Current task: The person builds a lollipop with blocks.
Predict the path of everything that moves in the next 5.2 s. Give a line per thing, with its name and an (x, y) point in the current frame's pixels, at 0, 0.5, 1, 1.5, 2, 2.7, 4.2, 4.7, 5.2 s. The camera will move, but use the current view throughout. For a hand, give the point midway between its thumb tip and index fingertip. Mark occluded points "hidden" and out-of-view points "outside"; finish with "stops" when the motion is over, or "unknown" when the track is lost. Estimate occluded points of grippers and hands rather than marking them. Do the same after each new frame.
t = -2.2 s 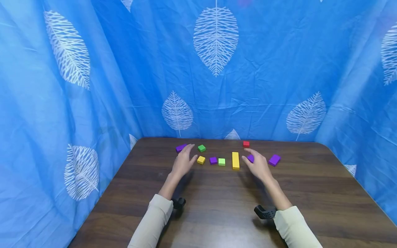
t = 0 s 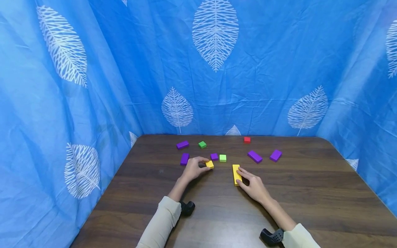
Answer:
long yellow block: (237, 175) (227, 190) (223, 192) stops
small yellow square block: (210, 165) (217, 170) (221, 174) stops
left hand: (211, 165) (219, 170) (222, 174) (222, 175) (221, 172) (222, 175) (205, 158) (186, 158) (187, 160)
right hand: (238, 177) (228, 193) (224, 195) (224, 195) (223, 195) (223, 194) (223, 188) (223, 187) unknown

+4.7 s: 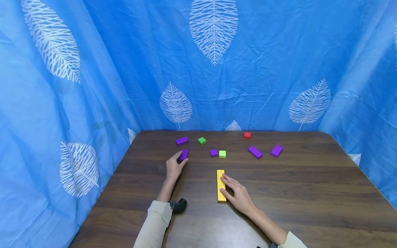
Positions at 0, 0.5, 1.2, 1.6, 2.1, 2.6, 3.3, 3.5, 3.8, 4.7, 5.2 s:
purple rectangular block: (184, 155) (184, 155) (201, 160) (211, 165) (210, 166) (217, 166) (220, 167) stops
left hand: (185, 155) (186, 157) (201, 161) (210, 167) (209, 167) (215, 165) (218, 167) (218, 168) (218, 168) (214, 151) (215, 153)

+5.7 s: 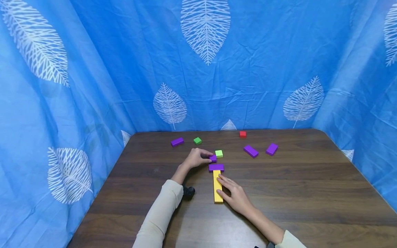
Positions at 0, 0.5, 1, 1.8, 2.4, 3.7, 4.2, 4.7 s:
small dark green square block: (197, 141) (197, 141) (197, 141) (197, 141) (197, 141) (197, 141) (201, 142) (209, 155)
left hand: (214, 158) (215, 158) (218, 160) (219, 160) (215, 154) (199, 140) (203, 142) (210, 155)

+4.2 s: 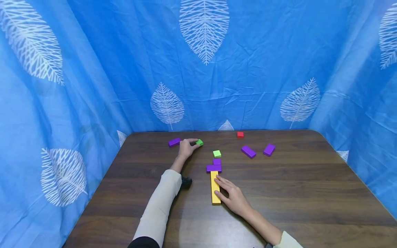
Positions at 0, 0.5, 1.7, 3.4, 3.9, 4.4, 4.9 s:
small dark green square block: (199, 143) (207, 156) (210, 162) stops
left hand: (200, 142) (208, 156) (211, 161) (211, 161) (200, 149) (177, 136) (174, 140)

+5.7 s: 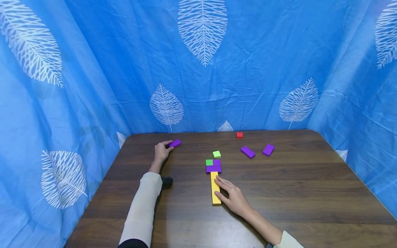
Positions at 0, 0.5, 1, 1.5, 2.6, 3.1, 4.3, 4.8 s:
purple rectangular block: (174, 144) (179, 144) (187, 147) (191, 157) (194, 163) (195, 163) (195, 163) (198, 158)
left hand: (173, 144) (178, 144) (187, 149) (191, 158) (195, 166) (195, 161) (198, 163) (200, 156)

